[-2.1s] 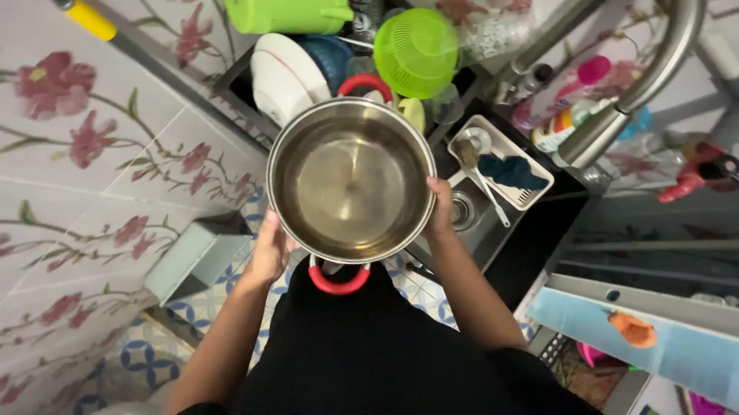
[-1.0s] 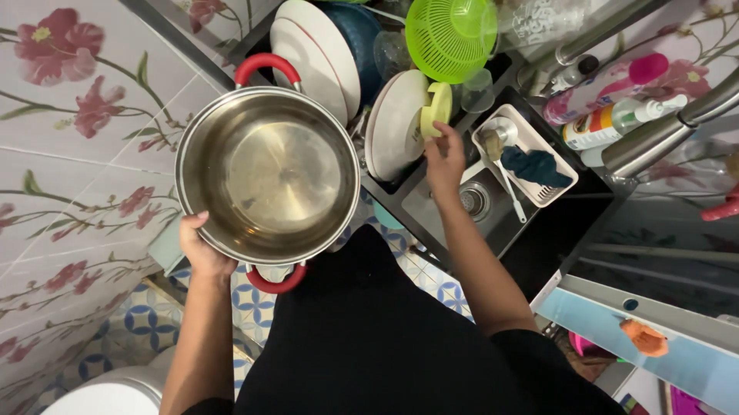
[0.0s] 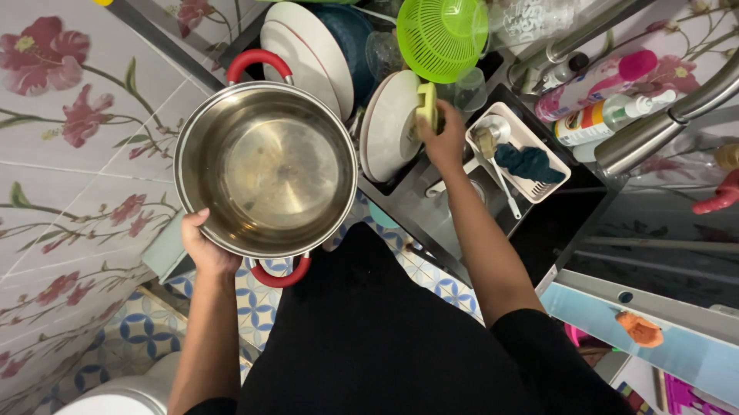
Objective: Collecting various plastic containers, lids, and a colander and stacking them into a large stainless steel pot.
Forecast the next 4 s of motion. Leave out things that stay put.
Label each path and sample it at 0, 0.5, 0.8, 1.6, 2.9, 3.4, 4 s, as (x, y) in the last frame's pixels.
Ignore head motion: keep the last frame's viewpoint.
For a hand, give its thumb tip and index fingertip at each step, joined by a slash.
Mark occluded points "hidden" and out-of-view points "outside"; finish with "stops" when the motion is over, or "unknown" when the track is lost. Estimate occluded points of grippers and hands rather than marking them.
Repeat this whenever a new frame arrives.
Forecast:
stainless steel pot with red handles: (266, 169) (278, 167) (277, 167) (301, 170) (292, 164) (293, 167) (301, 168)
clear plastic cup with white print: (533, 20) (534, 13) (530, 16) (305, 207) (287, 215) (281, 214) (290, 215)
small clear plastic cap: (468, 90) (468, 90) (468, 90) (468, 90) (468, 90) (470, 90) (342, 155)
left hand: (202, 212)/(211, 189) (210, 205)/(228, 180) (209, 206)/(228, 185) (230, 208)/(245, 191) (224, 203)/(237, 188) (226, 206)/(237, 196) (237, 207)/(245, 187)
right hand: (420, 116)/(438, 99) (521, 20)/(538, 35) (504, 37)/(551, 27) (319, 239)/(302, 234) (404, 140)/(420, 118) (456, 106)/(487, 83) (348, 181)/(337, 132)

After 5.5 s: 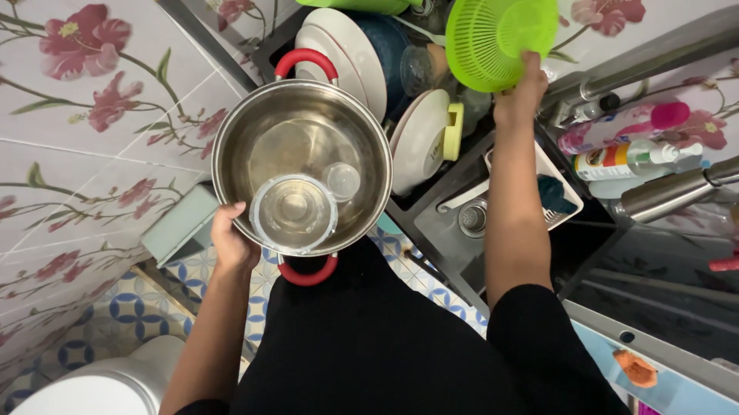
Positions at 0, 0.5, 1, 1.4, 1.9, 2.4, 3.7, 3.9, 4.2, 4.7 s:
stainless steel pot with red handles: (301, 167) (311, 168) (305, 183) (315, 178) (309, 171) (301, 162) (302, 171) (302, 169) (302, 163) (293, 164)
clear plastic cup with white print: (294, 212) (305, 210) (301, 236) (340, 221) (332, 217) (323, 209) (307, 229) (270, 204) (271, 194) (269, 198)
lime green plastic colander: (501, 40) (439, 133) (304, 174) (310, 170) (306, 145) (295, 134) (299, 144) (299, 140) (322, 140) (308, 131)
clear plastic cup with white logo: hidden hidden (463, 77) (463, 77) (463, 77) (468, 38) (343, 249) (329, 238) (330, 231) (315, 213)
left hand: (234, 208)/(247, 195) (246, 204)/(247, 172) (252, 219)/(240, 180) (256, 211)/(247, 179) (243, 210)/(258, 194) (239, 202)/(249, 184) (244, 211)/(254, 188) (239, 215)/(249, 190) (242, 213)/(250, 188) (231, 217)/(241, 188)
right hand: (532, 56)/(528, 59) (514, 121)/(502, 121) (396, 157)/(380, 139) (377, 153)/(375, 125) (470, 83)/(456, 96) (485, 65)/(484, 73) (361, 271)/(349, 266) (340, 268)/(322, 254) (348, 257)/(332, 239) (474, 79)/(493, 60)

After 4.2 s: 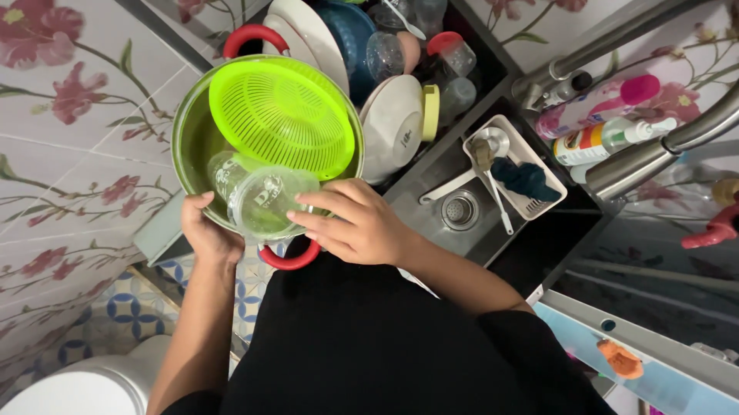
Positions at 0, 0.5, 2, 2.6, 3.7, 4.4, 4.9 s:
clear plastic cup with white logo: (274, 201) (283, 196) (293, 195) (293, 202) (289, 193) stops
round clear plastic container: (385, 54) (385, 54) (377, 110) (284, 131) (295, 140) stops
small clear container with pale green tab: hidden hidden hidden hidden (464, 53) (490, 57) (464, 54)
small clear jar with red lid: (451, 53) (451, 47) (436, 39) (436, 39) (444, 48) (444, 66) (444, 66)
right hand: (305, 234)/(287, 215) (451, 65)/(470, 46) (371, 162)/(405, 77) (287, 154)/(300, 126) (458, 67)/(476, 45) (508, 64)/(499, 55) (463, 79)/(471, 72)

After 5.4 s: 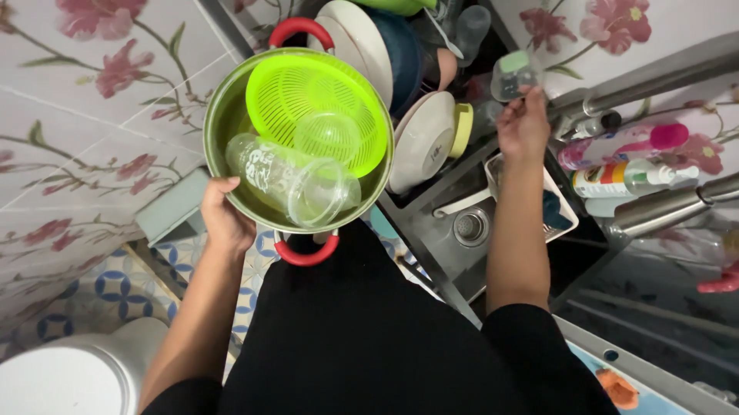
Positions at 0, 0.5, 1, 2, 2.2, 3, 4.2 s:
stainless steel pot with red handles: (298, 141) (309, 144) (287, 141) (285, 119) (286, 119) (289, 125) (298, 129)
clear plastic cup with white print: (268, 168) (278, 169) (257, 167) (257, 141) (257, 141) (260, 149) (267, 158)
lime green plastic colander: (316, 113) (329, 116) (307, 115) (303, 90) (306, 91) (310, 98) (318, 105)
clear plastic cup with white logo: (322, 191) (332, 194) (312, 189) (312, 166) (315, 167) (315, 176) (328, 176)
round clear plastic container: (327, 137) (335, 136) (315, 138) (312, 107) (314, 108) (316, 119) (323, 126)
small clear container with pale green tab: (515, 76) (341, 117) (321, 136) (318, 107) (320, 108) (324, 119) (331, 131)
tall clear printed plastic cup: hidden hidden hidden outside outside (473, 38) (502, 57)
left hand: (233, 180)/(240, 157) (244, 176)/(242, 146) (218, 182)/(231, 161) (222, 160)/(233, 140) (223, 160)/(234, 141) (223, 167)/(235, 151) (238, 167)/(217, 137)
right hand: (542, 86)/(525, 89) (351, 153)/(345, 142) (464, 15)/outside outside outside (465, 72)/(513, 31) (549, 83)/(549, 87)

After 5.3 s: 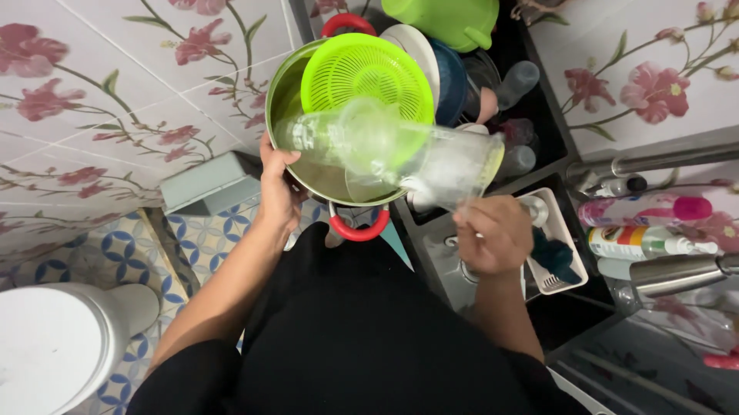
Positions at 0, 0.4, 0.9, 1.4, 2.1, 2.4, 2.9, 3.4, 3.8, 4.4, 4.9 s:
stainless steel pot with red handles: (350, 123) (362, 129) (361, 132) (364, 133) (377, 148) (381, 152) (375, 151) (382, 154) (377, 152) (373, 148) (377, 155)
clear plastic cup with white print: (323, 136) (329, 138) (329, 127) (337, 148) (355, 185) (358, 187) (354, 188) (365, 182) (360, 180) (389, 192) (455, 128)
lime green plastic colander: (367, 95) (382, 104) (383, 112) (385, 112) (398, 132) (403, 137) (398, 136) (404, 143) (402, 134) (396, 130) (400, 144)
clear plastic cup with white logo: (367, 144) (366, 146) (361, 122) (366, 151) (383, 196) (386, 198) (387, 200) (391, 193) (388, 192) (423, 197) (488, 136)
round clear plastic container: (369, 123) hidden hidden hidden (389, 151) (395, 155) (390, 155) (396, 162) (395, 164) stops
small clear container with pale green tab: (372, 182) (375, 192) (372, 192) (374, 196) hidden hidden hidden hidden hidden hidden (378, 210)
tall clear printed plastic cup: (448, 165) (396, 146) (388, 113) (396, 154) (406, 206) (412, 208) (448, 207) (448, 123) (392, 128) (357, 117) (370, 137)
left hand: (295, 148)/(274, 122) (305, 152)/(281, 119) (310, 155)/(283, 124) (312, 156)/(284, 124) (314, 168)/(291, 130) (320, 168)/(298, 131) (319, 168)/(299, 131) (320, 170)/(310, 131) (323, 167)/(304, 131) (319, 160)/(299, 129) (325, 167)/(306, 133)
right hand: (453, 211)/(457, 213) (403, 191)/(406, 192) (356, 175)/(403, 142) (396, 195)/(458, 117) (410, 255)/(440, 189) (417, 260)/(449, 192) (476, 255)/(500, 165) (490, 150)/(526, 102) (405, 189)/(451, 164) (452, 213)/(446, 215) (480, 183)/(486, 172)

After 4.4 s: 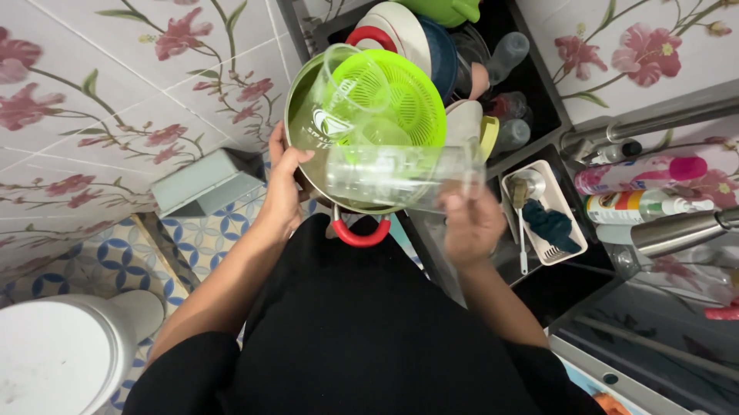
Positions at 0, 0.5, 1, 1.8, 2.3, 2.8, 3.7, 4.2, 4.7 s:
stainless steel pot with red handles: (365, 133) (370, 139) (383, 144) (346, 129) (350, 122) (347, 115) (349, 117) (353, 117) (345, 120)
clear plastic cup with white print: (387, 176) (450, 105) (368, 148) (333, 151) (334, 153) (332, 148) (337, 149) (339, 150) (332, 154)
lime green plastic colander: (387, 112) (393, 126) (406, 120) (377, 113) (379, 104) (373, 96) (376, 97) (379, 99) (371, 101)
clear plastic cup with white logo: (421, 179) (485, 110) (385, 143) (360, 151) (362, 168) (361, 162) (364, 163) (367, 164) (361, 166)
round clear plastic container: (388, 149) (387, 151) (382, 142) (376, 131) (382, 120) (377, 114) (381, 115) (382, 115) (375, 118)
small clear container with pale green tab: hidden (376, 196) (377, 200) (364, 186) (382, 144) (378, 135) (382, 137) (384, 138) (377, 143)
tall clear printed plastic cup: (346, 101) (362, 122) (352, 152) (318, 148) (321, 144) (319, 139) (323, 140) (324, 142) (318, 146)
small clear jar with red lid: (508, 106) (508, 106) (508, 106) (508, 106) (518, 96) (516, 97) (525, 93) (519, 99) (519, 99)
translucent baby bottle: (512, 135) (512, 135) (512, 135) (512, 135) (512, 135) (512, 135) (512, 135) (510, 128) (535, 121)
left hand: (311, 150)/(287, 119) (318, 156)/(295, 123) (326, 158)/(305, 124) (282, 156)/(280, 127) (284, 142)/(293, 132) (284, 140)/(293, 124) (284, 142)/(294, 128) (290, 146)/(296, 127) (281, 148)/(291, 132)
right hand: (451, 192)/(445, 195) (479, 159)/(484, 148) (374, 185)/(383, 160) (474, 170)/(501, 137) (507, 105)/(532, 82) (513, 116)/(528, 90) (522, 110)/(540, 85) (502, 134)/(526, 119) (534, 125)/(563, 102)

